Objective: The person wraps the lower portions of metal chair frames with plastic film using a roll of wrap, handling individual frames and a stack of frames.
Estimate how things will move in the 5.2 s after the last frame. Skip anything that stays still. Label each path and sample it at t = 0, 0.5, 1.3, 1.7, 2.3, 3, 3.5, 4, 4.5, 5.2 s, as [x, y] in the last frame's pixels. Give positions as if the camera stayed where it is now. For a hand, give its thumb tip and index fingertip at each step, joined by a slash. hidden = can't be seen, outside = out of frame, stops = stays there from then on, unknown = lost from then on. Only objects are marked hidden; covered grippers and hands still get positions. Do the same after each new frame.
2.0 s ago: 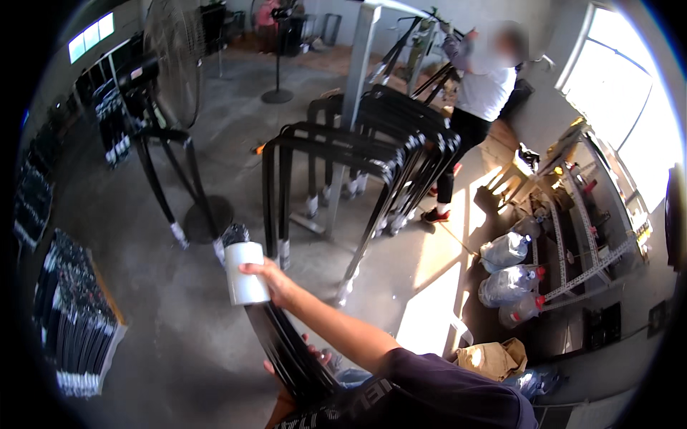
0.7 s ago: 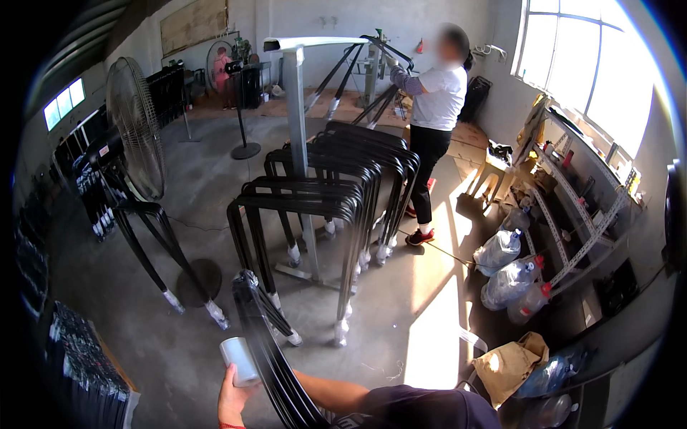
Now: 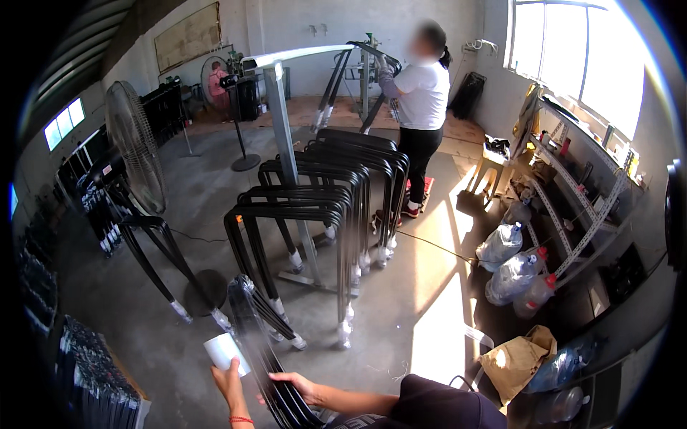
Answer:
roll of plastic stretch film: [227, 355] [227, 346] [274, 334] [283, 339] [252, 367] [223, 392] [219, 387] [225, 393] [233, 388] [233, 391]
bundle of black U-shaped metal chair frames: [261, 356] [268, 356] [289, 384] [258, 333] [265, 351] [247, 372] [239, 362] [230, 364] [226, 359] [213, 353]
left hand: [234, 358]/[224, 360] [232, 354]/[226, 350] [286, 353]/[257, 349] [302, 376]/[258, 352] [298, 380]/[252, 363] [227, 392]/[215, 387] [228, 393]/[205, 384] [237, 403]/[209, 386] [245, 399]/[217, 381] [247, 403]/[219, 388]
right hand: [270, 369]/[256, 384] [283, 377]/[264, 383] [286, 341]/[278, 338] [280, 332]/[277, 331] [284, 376]/[274, 378] [251, 371]/[243, 384] [255, 393]/[251, 413] [259, 414]/[263, 415] [256, 413]/[255, 412] [252, 425]/[248, 424]

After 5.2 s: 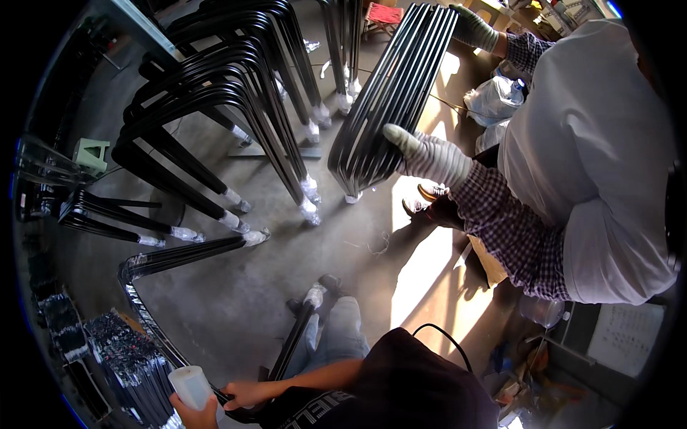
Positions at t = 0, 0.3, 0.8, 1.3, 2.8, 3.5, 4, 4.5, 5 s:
right hand: [226, 407]/[224, 400] [230, 412]/[222, 403] [229, 414]/[217, 399] [226, 413]/[214, 398] [452, 235]/[452, 215] [434, 211]/[446, 194] [432, 227]/[441, 211] [431, 219]/[443, 193] [430, 222]/[444, 197]

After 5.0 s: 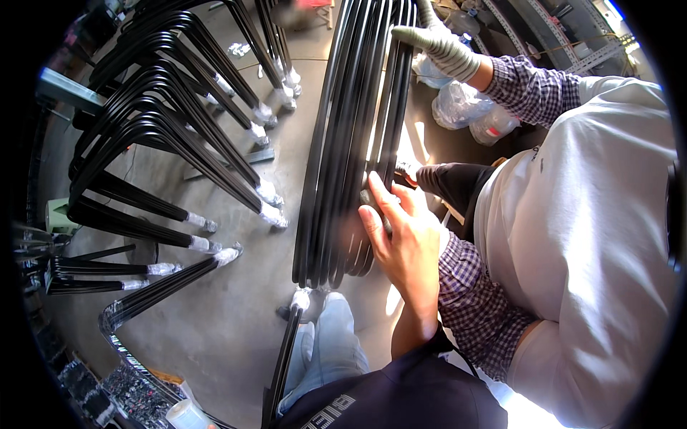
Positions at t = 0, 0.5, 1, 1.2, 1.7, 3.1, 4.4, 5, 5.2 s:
roll of plastic stretch film: [188, 416] [189, 411] [201, 428] [191, 408] [201, 402] [223, 427] [221, 411] outside outside
bundle of black U-shaped metal chair frames: [145, 381] [145, 381] [145, 381] [145, 381] [145, 381] [145, 381] [204, 402] [200, 384] [184, 411]
left hand: [215, 427]/[177, 426] [222, 426]/[179, 426] outside [215, 415]/[183, 417] [229, 408]/[192, 413] outside outside outside outside
right hand: [367, 211]/[377, 177] [361, 184]/[385, 139] [344, 215]/[354, 182] [299, 278]/[296, 255] [163, 352]/[160, 334] outside/[210, 407] [216, 410]/[215, 417] [224, 397]/[225, 404] [233, 428]/[224, 407]

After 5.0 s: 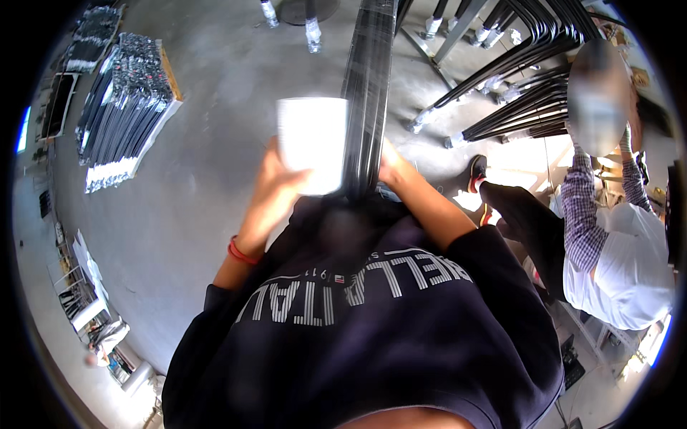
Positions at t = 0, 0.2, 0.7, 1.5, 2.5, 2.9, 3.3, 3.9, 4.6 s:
roll of plastic stretch film: [312, 145] [366, 147] [409, 169] [323, 153] [345, 207] [374, 202] [388, 162] [311, 170] [344, 245]
bundle of black U-shaped metal chair frames: [367, 97] [367, 78] [378, 107] [373, 99] [345, 126] [373, 94] [354, 101] [368, 96] [373, 95]
left hand: [328, 171]/[309, 140] [373, 191]/[334, 153] [343, 119]/[375, 130] [352, 179]/[339, 193] [348, 228]/[318, 199] [369, 107]/[406, 120] [343, 100]/[378, 118] [329, 179]/[308, 166] [359, 267]/[334, 235]
right hand: [355, 126]/[340, 130] [406, 144]/[387, 128] [417, 179]/[416, 155] [343, 159]/[333, 139] [334, 228]/[344, 176] [392, 204]/[373, 170] [396, 155]/[378, 147] [330, 157]/[314, 147] [394, 174]/[381, 160]

